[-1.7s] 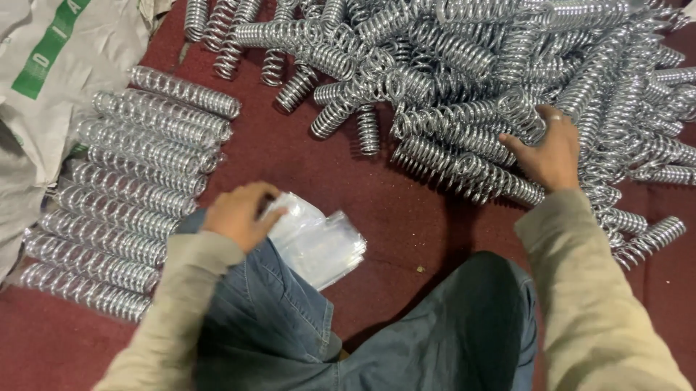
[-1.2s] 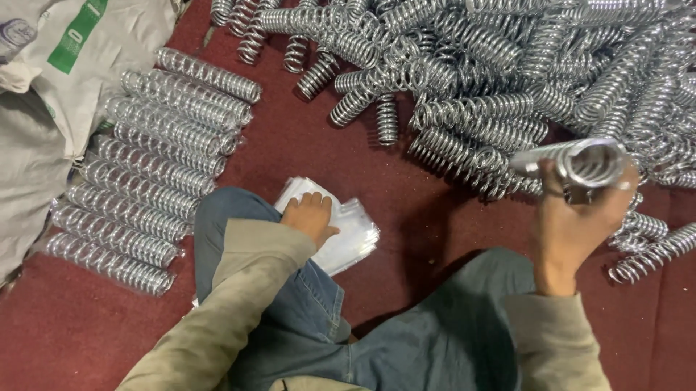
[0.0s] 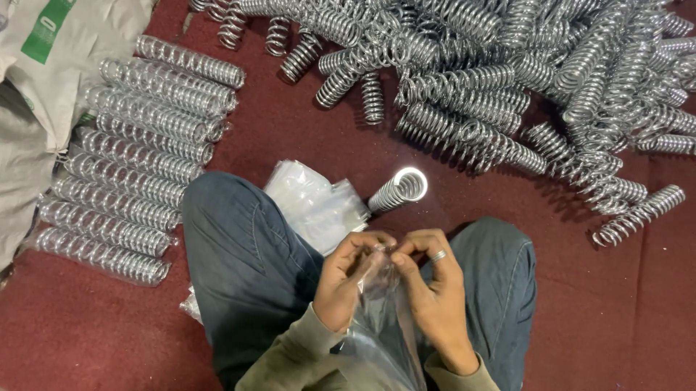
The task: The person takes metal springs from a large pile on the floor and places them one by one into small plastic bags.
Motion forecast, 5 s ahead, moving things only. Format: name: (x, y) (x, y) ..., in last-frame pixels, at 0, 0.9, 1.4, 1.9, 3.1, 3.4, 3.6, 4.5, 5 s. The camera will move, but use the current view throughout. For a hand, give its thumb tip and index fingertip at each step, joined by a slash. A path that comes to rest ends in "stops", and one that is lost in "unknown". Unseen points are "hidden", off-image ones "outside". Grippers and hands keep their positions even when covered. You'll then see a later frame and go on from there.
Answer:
silver coil spring: (397, 190) (397, 190) (397, 190) (400, 193) (401, 254) (400, 271) (349, 226) (144, 146) (144, 146)
clear plastic bag: (378, 315) (412, 318) (431, 228) (407, 200) (401, 254) (400, 271) (349, 226) (144, 146) (144, 146)
silver coil spring: (457, 83) (457, 83) (457, 83) (457, 83) (457, 83) (457, 83) (457, 83) (452, 88) (494, 53)
left hand: (380, 254)/(383, 249) (372, 241)/(381, 270) (407, 157)/(407, 170) (377, 187)/(373, 195) (418, 247)/(422, 242) (415, 274)/(415, 246) (358, 231)/(364, 210) (261, 174)/(252, 158) (272, 183)/(266, 177)
right hand: (397, 253)/(399, 258) (413, 262)/(410, 270) (437, 169)/(433, 170) (405, 203)/(402, 196) (399, 262)/(398, 259) (408, 256)/(391, 218) (409, 260)/(410, 232) (430, 112)/(442, 76) (466, 67)/(497, 47)

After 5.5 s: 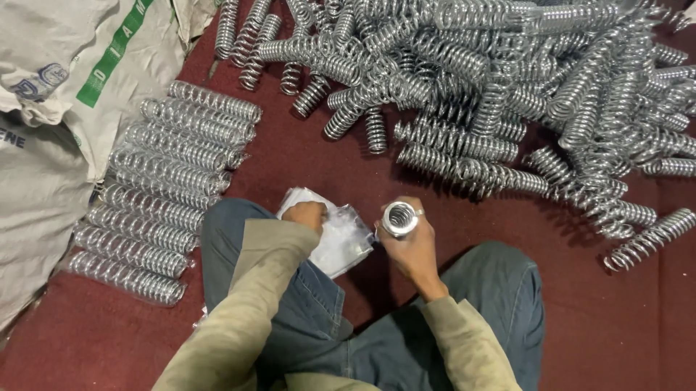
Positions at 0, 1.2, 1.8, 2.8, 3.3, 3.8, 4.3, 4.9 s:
silver coil spring: (397, 220) (392, 234) (399, 236) (393, 261) (403, 312) (196, 123) (210, 106) (210, 106)
clear plastic bag: (328, 230) (362, 327) (404, 253) (392, 264) (402, 313) (196, 123) (210, 106) (210, 106)
silver coil spring: (457, 141) (457, 141) (457, 141) (457, 141) (457, 141) (457, 141) (441, 167) (435, 182)
left hand: (321, 223)/(322, 216) (362, 256)/(373, 278) (376, 230)/(375, 241) (404, 303)/(385, 250) (433, 321)/(428, 294) (236, 155)/(237, 129) (295, 215)/(289, 192) (321, 242)/(314, 225)
right hand: (374, 230)/(391, 206) (398, 282)/(396, 289) (399, 236)/(403, 237) (414, 269)/(402, 258) (429, 309)/(420, 274) (438, 280)/(441, 270) (449, 187)/(450, 156) (432, 217)/(445, 176)

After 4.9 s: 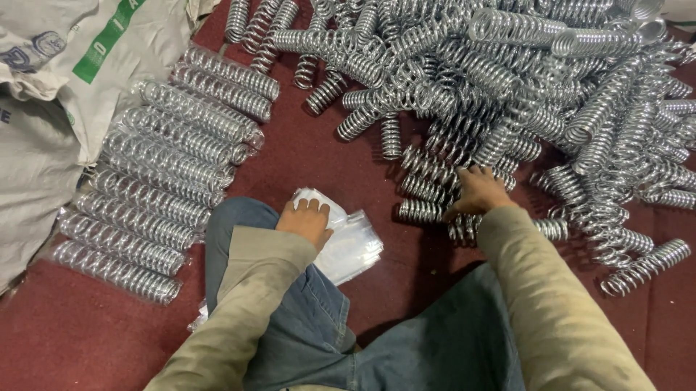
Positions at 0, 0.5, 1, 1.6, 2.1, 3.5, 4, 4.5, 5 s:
silver coil spring: (451, 178) (431, 238) (410, 248) (418, 273) (418, 273) (411, 261) (406, 261) (407, 277) (422, 302)
clear plastic bag: hidden (339, 241) (372, 240) outside (437, 376) (424, 267) (420, 268) (421, 292) (431, 319)
left hand: (329, 230)/(323, 212) (333, 232)/(325, 214) (331, 191)/(343, 183) (420, 336)/(418, 315) (403, 275)/(403, 281) (380, 240)/(374, 246) (390, 282)/(391, 244) (405, 314)/(380, 257) (427, 269)/(425, 273)
right hand: (443, 213)/(457, 174) (397, 249)/(410, 228) (386, 265)/(409, 226) (437, 316)/(436, 314) (433, 292)/(432, 295) (439, 248)/(441, 246) (405, 284)/(404, 262) (405, 298)/(401, 269) (403, 291)/(417, 282)

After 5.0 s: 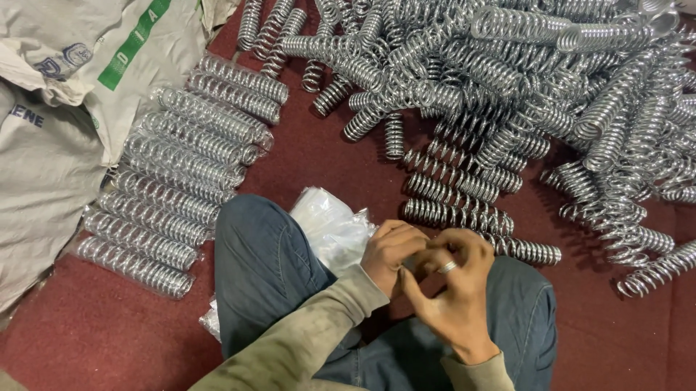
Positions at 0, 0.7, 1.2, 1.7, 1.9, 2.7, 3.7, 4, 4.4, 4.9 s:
silver coil spring: (413, 266) (295, 114) (223, 90) stops
clear plastic bag: (413, 266) (295, 112) (224, 90) (222, 95) stops
silver coil spring: (458, 216) (458, 216) (458, 216) (452, 218) (453, 217) (406, 223) (408, 226) (408, 226) (407, 219) (409, 219)
clear plastic bag: hidden hidden hidden hidden hidden (343, 228) (403, 307) (435, 275) (409, 226) (413, 213)
left hand: (429, 252)/(427, 257) (321, 139)/(324, 127) (277, 145)/(257, 110) (325, 231)/(314, 213) (329, 234)/(319, 214) (321, 205)/(328, 194) (377, 250)/(391, 272) (398, 209)/(401, 214) (383, 223)/(382, 219) (400, 245)/(393, 212)
right hand: (404, 271)/(417, 262) (453, 284)/(463, 269) (488, 249)/(506, 239) (486, 226)/(506, 231) (484, 225)/(503, 232) (393, 227)/(410, 225) (413, 269)/(412, 279) (427, 211)/(428, 213) (416, 224)/(415, 220) (413, 249)/(410, 225)

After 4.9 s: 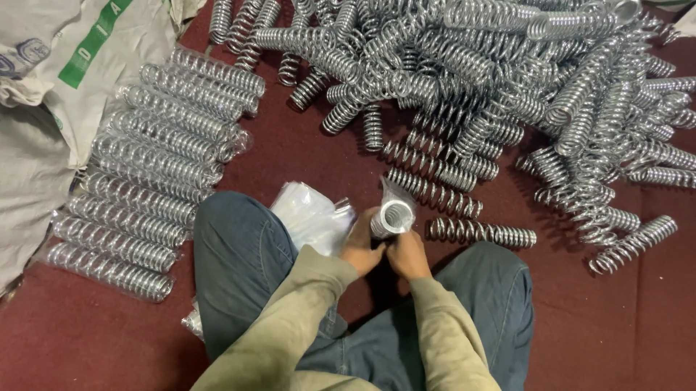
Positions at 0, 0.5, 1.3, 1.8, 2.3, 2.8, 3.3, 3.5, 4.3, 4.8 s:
silver coil spring: (391, 219) (389, 257) (331, 189) (166, 119) (177, 125) stops
clear plastic bag: (394, 215) (392, 261) (327, 185) (165, 118) (177, 125) stops
silver coil spring: (433, 193) (433, 193) (433, 193) (433, 193) (432, 203) (391, 197) (394, 195) stops
clear plastic bag: hidden hidden hidden hidden hidden (326, 225) (343, 212) (380, 270) (384, 286) (404, 214)
left hand: (384, 245)/(376, 212) (390, 283)/(382, 240) (353, 200)/(353, 179) (254, 147)/(224, 108) (312, 234)/(300, 217) (319, 221)/(310, 212) (346, 179)/(365, 169) (369, 214)/(383, 211) (380, 191)/(384, 198) (387, 173)/(388, 183)
right hand: (397, 248)/(393, 225) (400, 256)/(396, 247) (415, 253)/(425, 233) (475, 232)/(501, 227) (459, 216)/(477, 226) (392, 201)/(406, 198) (375, 201)/(404, 156) (417, 200)/(413, 202) (410, 210)/(413, 206) (412, 191)/(406, 195)

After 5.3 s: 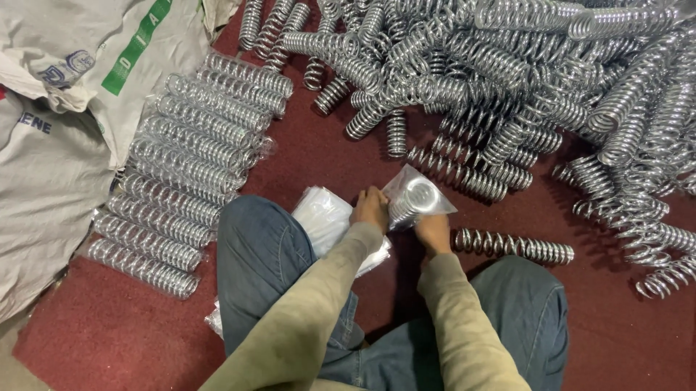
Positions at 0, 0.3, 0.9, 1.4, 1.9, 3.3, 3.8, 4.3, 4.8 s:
silver coil spring: (412, 202) (420, 197) (401, 264) (371, 258) (193, 129) (177, 153) stops
clear plastic bag: (416, 199) (423, 194) (399, 266) (369, 258) (193, 129) (177, 153) stops
silver coil spring: (513, 247) (513, 247) (513, 247) (513, 247) (502, 247) (407, 248) (407, 248) (407, 248) (397, 248)
clear plastic bag: hidden hidden hidden hidden hidden (380, 326) (397, 336) (371, 327) (415, 278)
left hand: (384, 205)/(381, 203) (409, 223)/(400, 193) (421, 262)/(431, 239) (404, 275)/(392, 251) (252, 161)/(227, 130) (370, 298)/(372, 289) (376, 296)/(396, 282) (369, 268)/(379, 296) (380, 232)/(382, 241)
right hand: (415, 216)/(414, 204) (409, 240)/(415, 212) (408, 272)/(401, 265) (421, 271)/(427, 227) (469, 259)/(473, 225) (418, 286)/(413, 290) (441, 300)/(434, 303) (410, 302)/(409, 304) (410, 244)/(409, 249)

